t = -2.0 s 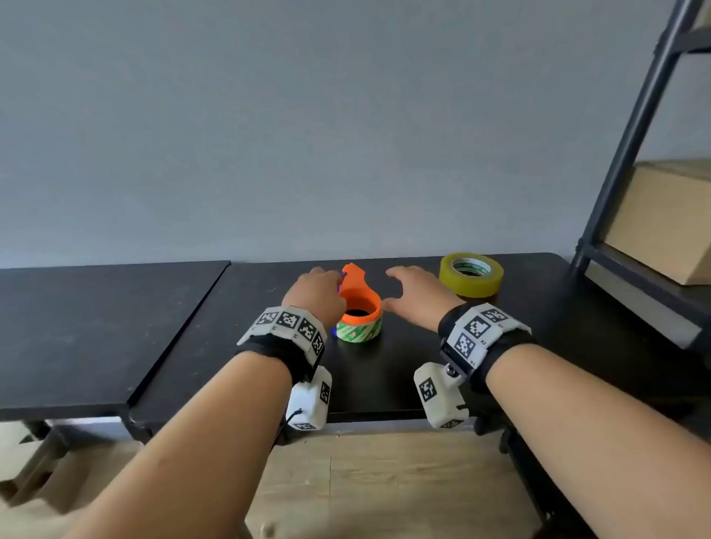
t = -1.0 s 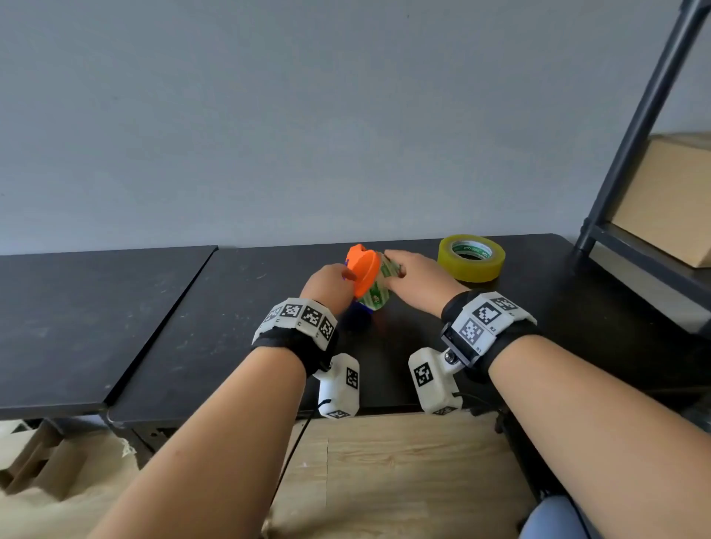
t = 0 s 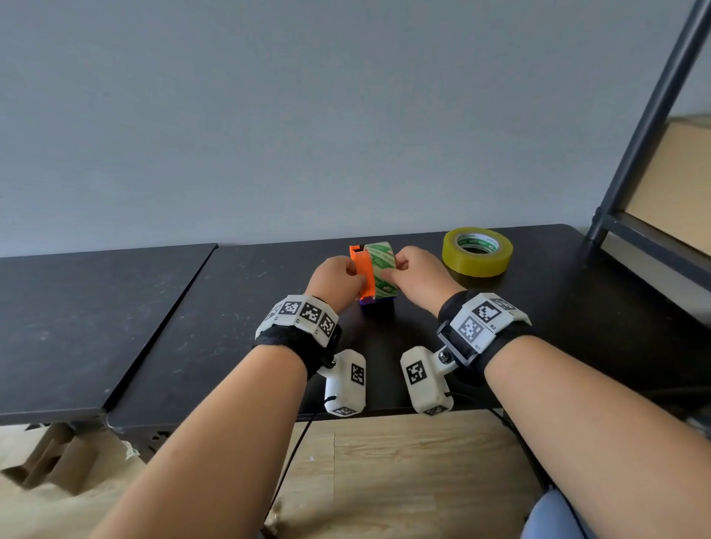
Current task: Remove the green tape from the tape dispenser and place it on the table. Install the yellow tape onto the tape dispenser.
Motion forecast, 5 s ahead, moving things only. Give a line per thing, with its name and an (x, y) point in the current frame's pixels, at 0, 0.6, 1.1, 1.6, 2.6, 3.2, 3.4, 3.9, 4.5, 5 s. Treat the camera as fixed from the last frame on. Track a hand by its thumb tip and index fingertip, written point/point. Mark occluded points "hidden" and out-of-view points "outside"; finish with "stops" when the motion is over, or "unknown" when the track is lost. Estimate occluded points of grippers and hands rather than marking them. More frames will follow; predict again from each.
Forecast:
orange and purple tape dispenser: (364, 276) (379, 268) (377, 269) (430, 287) (375, 286) (367, 283) (374, 285) (391, 277) stops
green patterned tape roll: (382, 270) (406, 262) (436, 262) (514, 294) (550, 296) stops
left hand: (363, 280)/(361, 284) (362, 269)/(364, 277) (364, 268)/(361, 277) (411, 280)/(411, 289) (339, 287)/(336, 260) (337, 287)/(342, 282) (343, 282)/(354, 269) (424, 277)/(424, 253) (442, 253)/(437, 240) (424, 252)/(426, 237)
right hand: (378, 267)/(388, 267) (407, 254)/(412, 263) (437, 260)/(436, 256) (515, 291)/(506, 290) (389, 287)/(397, 282) (418, 272)/(416, 256) (426, 268)/(426, 254) (508, 289)/(500, 278) (488, 254)/(485, 245) (477, 267)/(472, 255)

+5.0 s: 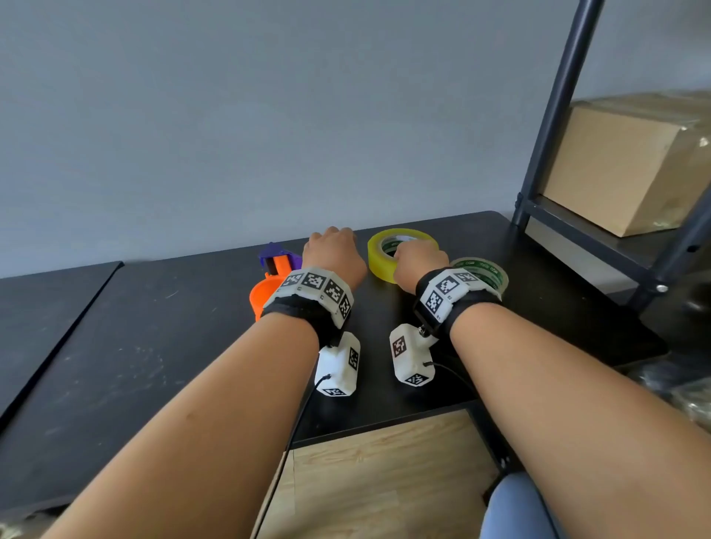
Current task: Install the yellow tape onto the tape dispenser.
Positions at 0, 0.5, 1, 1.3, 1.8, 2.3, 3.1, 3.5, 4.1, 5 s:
orange and purple tape dispenser: (273, 280) (273, 280) (273, 280) (273, 280) (273, 280) (273, 280) (273, 280) (236, 301) (256, 273) (257, 215)
yellow tape roll: (400, 253) (369, 230) (287, 231) (271, 248) (272, 274) (272, 280) (277, 307) (275, 305) (279, 261) (294, 233)
left hand: (345, 255)/(349, 238) (310, 237)/(312, 227) (270, 235)/(261, 250) (225, 249)/(234, 249) (234, 271)/(239, 268) (230, 276)/(232, 261) (227, 309)/(237, 306) (235, 312)/(244, 297) (259, 239)/(273, 251) (292, 241)/(297, 238)
right hand: (405, 265)/(401, 251) (383, 252)/(369, 254) (281, 261)/(282, 248) (295, 233)/(313, 240) (290, 263)/(307, 281) (283, 269)/(302, 278) (265, 302)/(275, 291) (272, 333)/(270, 304) (282, 272)/(278, 259) (294, 224)/(297, 233)

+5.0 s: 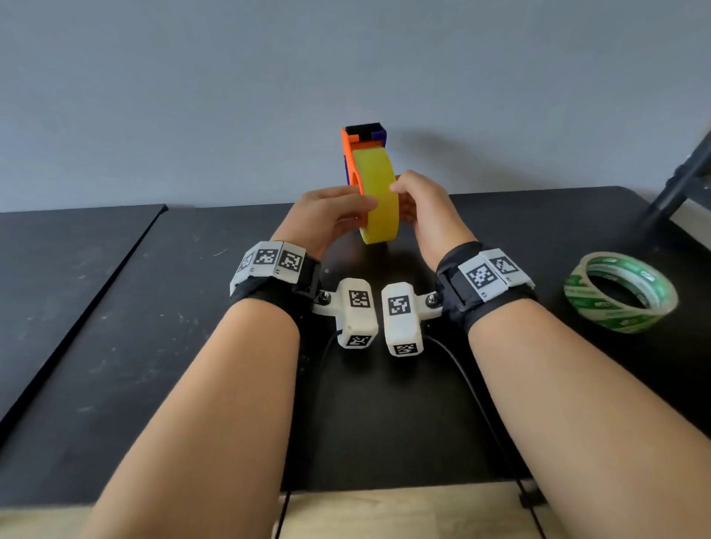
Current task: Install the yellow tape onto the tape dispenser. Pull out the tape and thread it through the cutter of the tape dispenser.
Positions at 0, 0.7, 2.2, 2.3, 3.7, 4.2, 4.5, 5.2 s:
orange and purple tape dispenser: (361, 169) (369, 182) (375, 211) (379, 206) (371, 216) (368, 213) stops
left hand: (373, 205)/(378, 200) (377, 213)/(384, 199) (368, 181)/(378, 194) (377, 209)/(385, 190) (375, 198)/(373, 191) (372, 219)/(374, 192) (370, 215)/(373, 188) (369, 204)/(371, 190)
right hand: (385, 183)/(382, 194) (387, 182)/(376, 189) (382, 194)/(374, 195) (391, 194)/(384, 192) (385, 197)/(386, 206) (377, 196)/(373, 202) (383, 193)/(374, 201) (381, 209)/(374, 207)

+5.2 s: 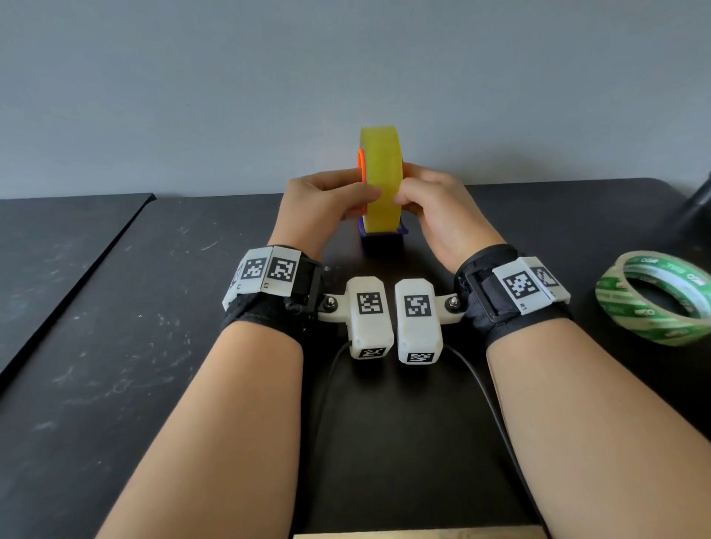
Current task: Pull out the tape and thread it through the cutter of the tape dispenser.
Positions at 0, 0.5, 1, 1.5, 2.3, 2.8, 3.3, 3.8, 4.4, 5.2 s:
left hand: (374, 193)/(377, 177) (377, 178)/(378, 181) (375, 173)/(374, 183) (388, 197)/(388, 188) (382, 180)/(381, 185) (379, 198)/(381, 190) (378, 185)/(377, 184) (375, 175)/(374, 183) (376, 173)/(374, 184) (373, 179)/(374, 186)
right hand: (388, 199)/(379, 198) (389, 177)/(382, 192) (387, 191)/(395, 199) (395, 174)/(397, 186) (392, 180)/(393, 191) (391, 187)/(405, 198) (389, 181)/(389, 195) (384, 181)/(380, 193) (386, 178)/(386, 192) (385, 195)/(392, 197)

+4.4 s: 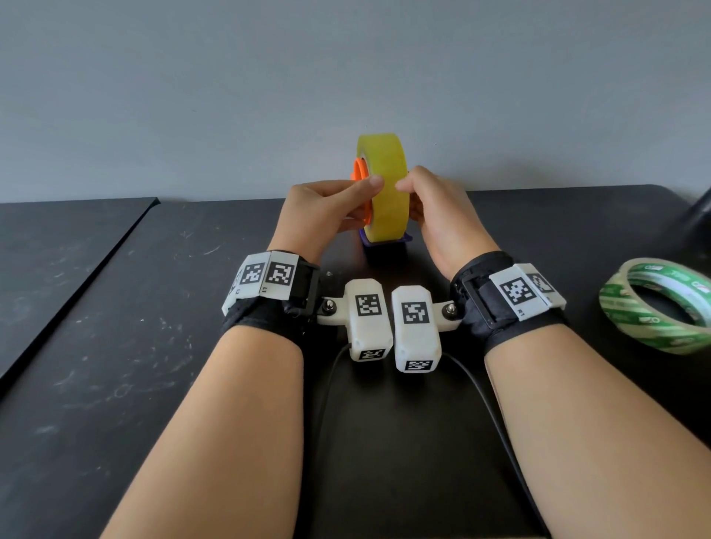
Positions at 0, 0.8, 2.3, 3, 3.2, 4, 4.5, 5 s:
left hand: (378, 178)/(377, 190) (376, 185)/(377, 192) (378, 207)/(378, 203) (373, 183)/(370, 194) (373, 182)/(372, 193) (368, 171)/(364, 198) (376, 199)/(373, 202) (373, 176)/(366, 200)
right hand: (389, 184)/(389, 198) (388, 200)/(394, 202) (384, 186)/(392, 199) (384, 186)/(385, 204) (387, 197)/(401, 210) (383, 192)/(379, 207) (383, 189)/(377, 202) (385, 189)/(381, 199)

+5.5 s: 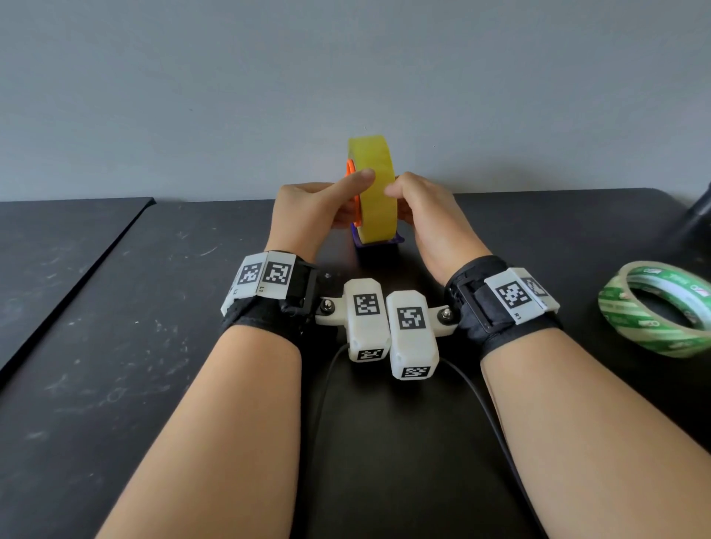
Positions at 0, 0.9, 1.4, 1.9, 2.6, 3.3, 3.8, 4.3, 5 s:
left hand: (368, 173)/(363, 200) (371, 181)/(368, 195) (371, 179)/(365, 198) (370, 174)/(363, 202) (374, 195)/(372, 204) (371, 186)/(371, 193) (378, 211)/(373, 206) (385, 215)/(377, 208) (383, 216)/(374, 212)
right hand: (382, 185)/(375, 197) (385, 202)/(389, 206) (385, 195)/(383, 201) (385, 183)/(369, 196) (385, 187)/(377, 196) (385, 187)/(371, 203) (388, 191)/(382, 205) (395, 179)/(395, 197) (392, 178)/(396, 194)

